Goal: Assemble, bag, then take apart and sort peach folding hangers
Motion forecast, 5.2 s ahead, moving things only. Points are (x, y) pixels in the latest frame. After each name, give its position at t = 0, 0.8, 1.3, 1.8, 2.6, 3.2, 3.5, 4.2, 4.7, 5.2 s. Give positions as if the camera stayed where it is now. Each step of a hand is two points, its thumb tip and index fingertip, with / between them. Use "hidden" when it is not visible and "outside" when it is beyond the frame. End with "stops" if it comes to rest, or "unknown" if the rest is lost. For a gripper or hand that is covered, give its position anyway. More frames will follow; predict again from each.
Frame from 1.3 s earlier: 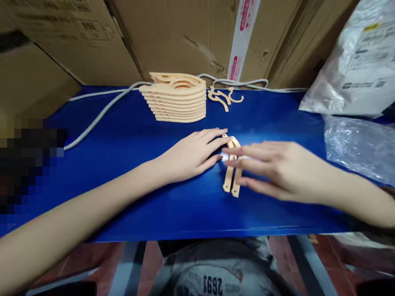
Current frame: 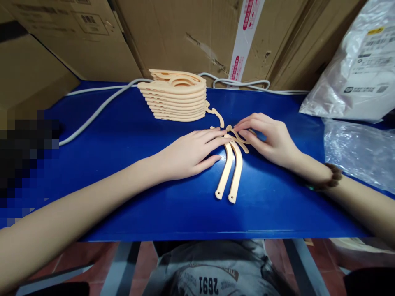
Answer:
peach hanger hook: (237, 123) (253, 155) (241, 143) (244, 166) (240, 127) (242, 122) (240, 125) (240, 124) (250, 121) (249, 122)
long peach hanger arm: (227, 169) (224, 178) (224, 183) (224, 185) (219, 178) (221, 183) (219, 180) (185, 169) (198, 145) (198, 138)
long peach hanger arm: (238, 171) (235, 182) (235, 187) stops
small peach hanger clip: (216, 113) (231, 151) (231, 153) (225, 147) stops
small peach hanger clip: (238, 138) (245, 136) (244, 129) stops
left hand: (221, 156)/(231, 140) (215, 154)/(224, 147) (221, 158)/(219, 150) (216, 151)/(211, 147) (210, 145)/(205, 141) (217, 153)/(208, 149) (215, 153)/(206, 146) (212, 150)/(206, 148) (212, 144)/(218, 132) (214, 142)/(217, 141)
right hand: (241, 134)/(232, 132) (251, 142)/(241, 141) (248, 148)/(242, 155) (238, 156)/(234, 159) (238, 139)/(240, 144) (239, 131)/(244, 141) (238, 136)/(243, 142) (236, 134)/(239, 143) (240, 135)/(243, 131) (241, 135)/(238, 117)

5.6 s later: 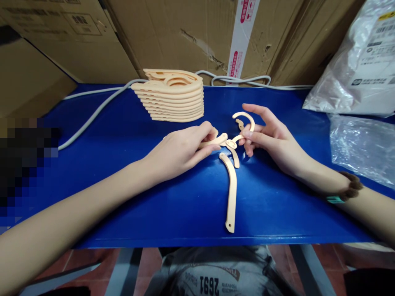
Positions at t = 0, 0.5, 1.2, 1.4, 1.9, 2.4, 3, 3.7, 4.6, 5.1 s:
peach hanger hook: (248, 122) (247, 121) (249, 120) (249, 120) (249, 120) (250, 123) (250, 123) (249, 124) (247, 126) (227, 112)
long peach hanger arm: (197, 144) (197, 143) (201, 148) (202, 149) (203, 151) (202, 148) (199, 148) (199, 149) (193, 149) (197, 163)
left hand: (217, 145)/(209, 146) (215, 148)/(215, 147) (217, 152)/(217, 148) (217, 153)/(218, 149) (219, 154)/(222, 149) (220, 154)/(222, 149) (222, 156)/(221, 149) (220, 158)/(218, 152) (218, 156)/(222, 151) (230, 152)/(224, 157)
right hand: (241, 134)/(240, 107) (243, 131)/(237, 125) (240, 136)/(234, 131) (241, 135)/(235, 131) (241, 136)/(233, 137) (238, 141)/(233, 144) (238, 141)/(237, 147) (237, 143)/(238, 149) (238, 152)/(226, 126) (233, 179)/(240, 174)

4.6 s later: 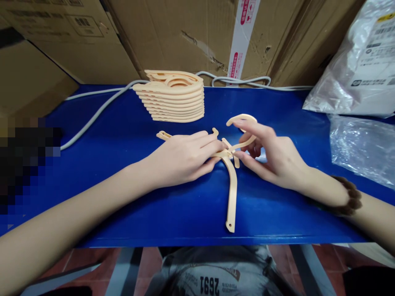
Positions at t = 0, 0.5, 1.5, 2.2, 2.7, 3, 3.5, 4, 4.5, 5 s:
peach hanger hook: (247, 126) (227, 113) (226, 114) (227, 117) (224, 109) (228, 114) (223, 112) (227, 117) (231, 123) (230, 123)
long peach hanger arm: (193, 149) (198, 163) (194, 165) (195, 167) (191, 165) (192, 170) stops
long peach hanger arm: (233, 190) (232, 191) (255, 180) (254, 171) (265, 153) (268, 153) (261, 154) (261, 155) (262, 156) (261, 161)
left hand: (218, 156)/(222, 151) (230, 152)/(224, 157) (229, 149)/(229, 151) (228, 151)/(229, 152) (228, 144)/(223, 153) (230, 150)/(230, 156) (231, 148)/(228, 147) (228, 154)/(233, 151) (228, 158)/(229, 161) (225, 158)/(226, 165)
right hand: (238, 152)/(226, 126) (233, 178)/(240, 173) (242, 175)/(239, 178) (240, 169)/(233, 171) (236, 163)/(234, 154) (238, 158)/(235, 150) (237, 159)/(232, 151) (236, 162)/(238, 158) (237, 158)/(241, 158) (234, 165)/(236, 159)

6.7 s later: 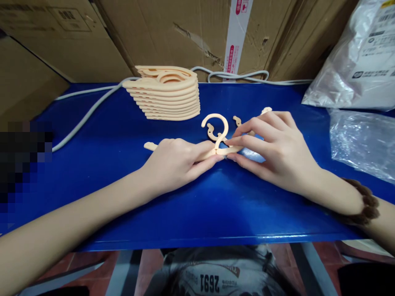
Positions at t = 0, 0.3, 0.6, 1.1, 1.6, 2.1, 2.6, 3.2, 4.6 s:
peach hanger hook: (220, 123) (220, 123) (220, 125) (222, 128) (220, 130) (225, 132) (243, 120) (234, 152) (245, 136)
long peach hanger arm: (182, 155) (181, 155) (182, 155) (183, 157) (185, 159) (193, 162) (223, 168) (229, 172) (256, 171)
long peach hanger arm: (249, 136) (247, 131) (244, 132) (236, 129) (229, 129) (233, 130) (250, 113) (236, 139) (246, 129)
small peach hanger clip: (244, 127) (244, 127) (244, 127) (244, 127) (244, 127) (244, 127) (244, 127) (228, 146) (227, 147)
left hand: (217, 156)/(202, 161) (218, 156)/(202, 161) (219, 157)/(201, 164) (218, 160)/(200, 166) (221, 164)/(204, 167) (226, 174)/(218, 166) (225, 173)/(223, 163) (223, 173)/(222, 169) (230, 188)/(237, 155)
right hand: (232, 152)/(230, 144) (233, 153)/(228, 149) (232, 154)/(228, 148) (231, 152)/(225, 146) (230, 155)/(225, 147) (228, 154)/(231, 152) (254, 132)/(252, 133) (235, 151)/(234, 155) (254, 130)/(249, 133)

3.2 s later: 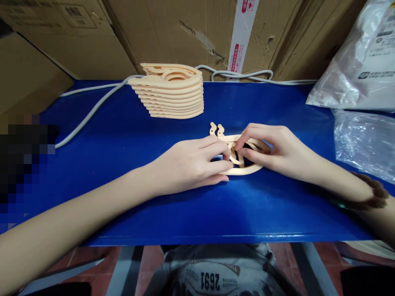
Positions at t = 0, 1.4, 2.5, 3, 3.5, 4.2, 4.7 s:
peach hanger hook: (237, 151) (248, 136) (254, 131) (246, 140) (250, 138) (261, 125) (256, 127)
long peach hanger arm: (231, 171) (258, 171) (246, 165) (249, 167) (253, 165) (261, 153) (257, 157)
long peach hanger arm: (239, 138) (249, 128) (262, 126) (253, 131) (259, 127) (273, 115) (267, 116)
small peach hanger clip: (222, 141) (221, 145) (201, 154) (200, 154) (202, 153) (217, 140) (217, 140)
small peach hanger clip: (231, 146) (230, 146) (206, 162) (207, 162) (208, 161) (219, 146) (216, 142)
left hand: (226, 172)/(224, 168) (232, 187)/(239, 154) (213, 149)/(200, 147) (216, 152)/(208, 138) (216, 155)/(214, 138) (222, 153)/(228, 143) (207, 144)/(211, 150)
right hand: (238, 150)/(237, 154) (257, 130)/(251, 133) (231, 168)/(230, 163) (231, 168)/(228, 163) (238, 163)/(231, 159) (246, 153)/(244, 151) (242, 160)/(239, 155)

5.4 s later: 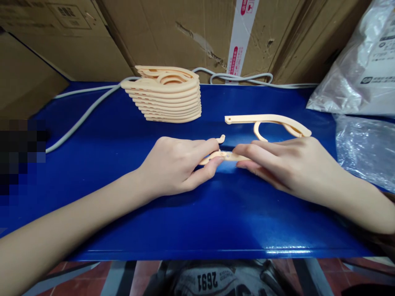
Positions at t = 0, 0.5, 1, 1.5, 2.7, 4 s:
peach hanger hook: (259, 129) (259, 128) (259, 126) (255, 128) (246, 135) (252, 115)
long peach hanger arm: (260, 162) (260, 162) (262, 162) (259, 164) (252, 161) (253, 180)
long peach hanger arm: (269, 119) (269, 115) (271, 113) (266, 115) (253, 127) (261, 110)
small peach hanger clip: (209, 159) (214, 154) (211, 163) (212, 163) (212, 161) (200, 201)
left hand: (218, 155)/(215, 155) (217, 152)/(220, 149) (227, 166)/(214, 159) (229, 167)/(212, 163) (222, 163)/(209, 150) (202, 192)/(193, 194)
right hand: (244, 163)/(239, 156) (243, 162)/(238, 156) (246, 159)/(237, 156) (243, 160)/(234, 158) (235, 164)/(228, 157) (255, 124)/(255, 120)

